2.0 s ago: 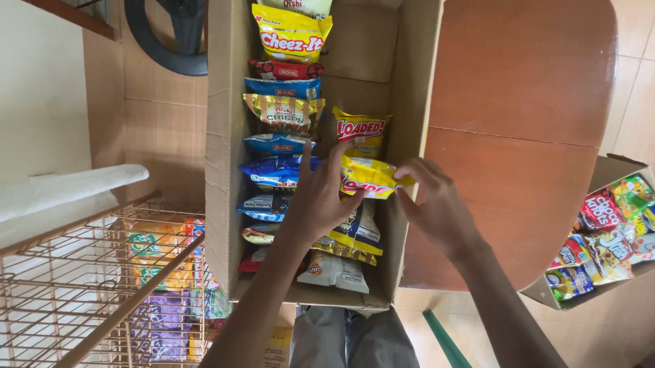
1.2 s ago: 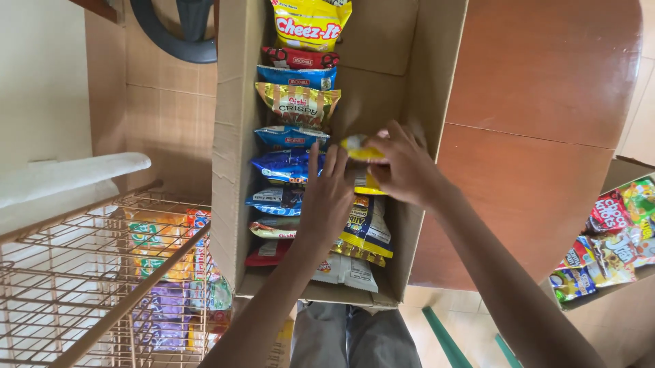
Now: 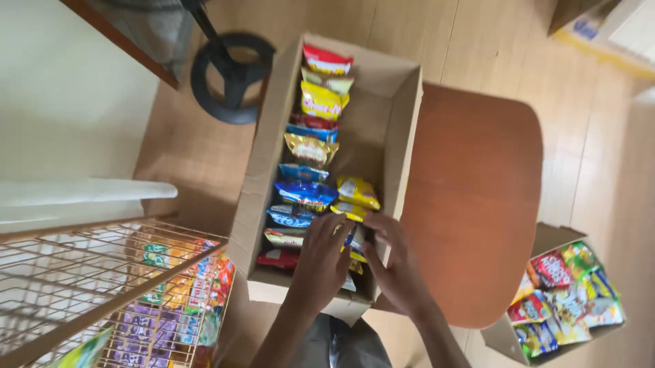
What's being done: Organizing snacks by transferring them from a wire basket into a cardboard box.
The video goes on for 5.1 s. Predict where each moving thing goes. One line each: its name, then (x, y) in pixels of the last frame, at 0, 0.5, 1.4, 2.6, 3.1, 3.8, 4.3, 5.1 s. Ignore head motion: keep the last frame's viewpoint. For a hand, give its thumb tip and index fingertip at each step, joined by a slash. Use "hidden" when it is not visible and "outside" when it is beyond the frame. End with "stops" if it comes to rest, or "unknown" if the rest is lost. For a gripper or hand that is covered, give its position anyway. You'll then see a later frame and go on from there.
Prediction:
left hand: (347, 254)/(352, 223) outside unknown
right hand: (365, 246)/(367, 222) outside unknown

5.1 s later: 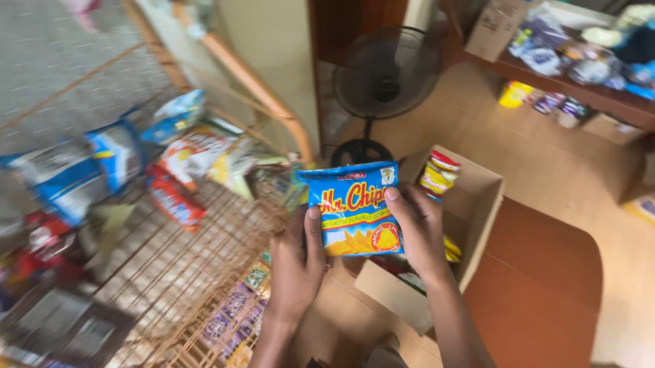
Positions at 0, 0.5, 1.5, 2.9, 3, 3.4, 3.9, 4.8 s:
blue Mr. Chips bag: (354, 210) (482, 201) (453, 228) (447, 229) stops
left hand: (313, 210)/(326, 227) (456, 191)/(452, 184) (442, 219)/(438, 220) (442, 221)/(451, 216) (443, 224)/(448, 220) (443, 226)/(451, 216) (451, 226)/(458, 219) (359, 276)/(367, 264)
right hand: (391, 192)/(382, 202) (510, 202)/(502, 214) (467, 234)/(467, 232) (446, 236)/(452, 224) (447, 233)/(452, 223) (447, 231)/(457, 216) (458, 236)/(462, 223) (411, 250)/(406, 241)

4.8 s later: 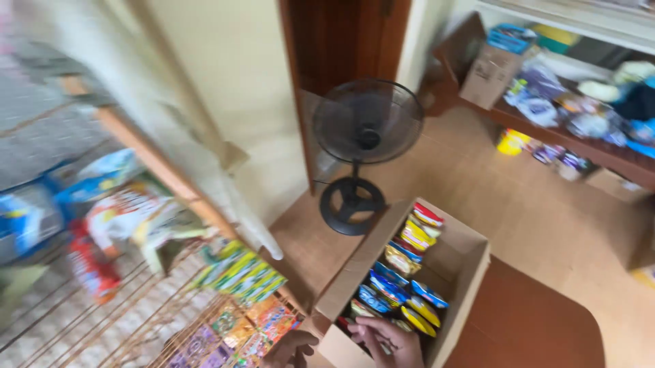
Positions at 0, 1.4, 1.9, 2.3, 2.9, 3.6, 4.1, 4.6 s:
blue Mr. Chips bag with price sticker: (26, 220) outside outside outside outside outside outside (143, 354)
left hand: (300, 361)/(310, 346) outside outside outside outside outside outside (70, 353)/(122, 331)
right hand: (363, 332)/(359, 321) (2, 254)/(26, 226) (23, 352)/(34, 299) (33, 330)/(45, 292) (11, 352)/(8, 349) (28, 349)/(33, 354) outside (201, 325)/(195, 325)

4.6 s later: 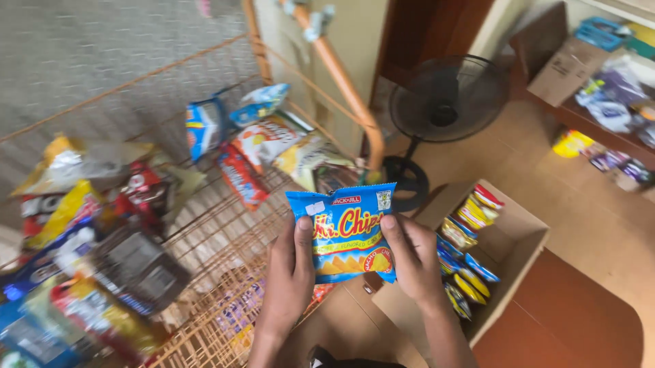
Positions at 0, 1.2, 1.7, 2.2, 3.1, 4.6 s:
blue Mr. Chips bag with price sticker: (346, 233) (592, 283) (521, 271) (502, 252) (490, 253) (485, 257)
left hand: (305, 219)/(322, 216) (586, 270)/(573, 261) (512, 258)/(508, 255) (496, 246)/(492, 234) (477, 250)/(478, 247) (432, 295)/(433, 280)
right hand: (387, 221)/(368, 225) (634, 303)/(600, 296) (541, 287)/(535, 286) (508, 266)/(516, 258) (488, 261)/(501, 260) unknown

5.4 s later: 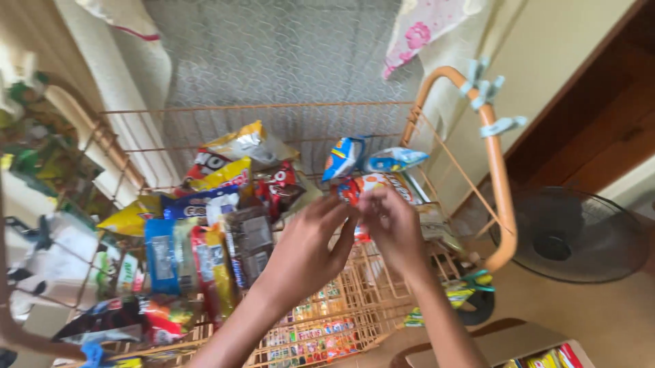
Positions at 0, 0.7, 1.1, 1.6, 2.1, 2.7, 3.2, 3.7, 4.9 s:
blue Mr. Chips bag with price sticker: (344, 158) (342, 152) (314, 176) (301, 167) (335, 203) (348, 236) (407, 257) (553, 337) outside
left hand: (349, 227)/(352, 218) (293, 189)/(294, 182) (283, 163)/(278, 159) (270, 154)/(272, 149) (310, 179)/(303, 183) (316, 219)/(312, 221) (376, 235)/(374, 235) (520, 304)/(512, 298) outside
right hand: (362, 209)/(362, 200) (347, 158)/(353, 167) (352, 176)/(340, 164) (337, 165)/(322, 168) (358, 201)/(347, 191) (367, 233)/(362, 224) (429, 261)/(425, 245) (585, 353)/(576, 332) outside

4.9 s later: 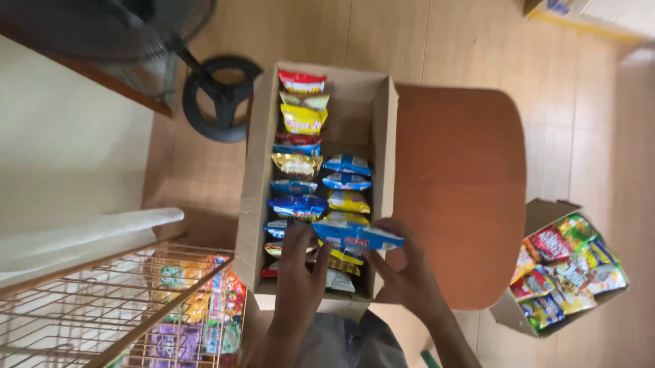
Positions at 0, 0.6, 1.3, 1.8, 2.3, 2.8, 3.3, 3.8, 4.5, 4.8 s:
blue Mr. Chips bag with price sticker: (357, 237) (356, 137) stops
left hand: (331, 243)/(319, 229) (340, 141)/(332, 127) (323, 166)/(321, 157) (303, 288)/(303, 279) outside outside unknown
right hand: (368, 250)/(375, 226) (370, 147)/(366, 132) (369, 152)/(364, 131) (363, 215)/(361, 194) (326, 281)/(315, 268) outside unknown

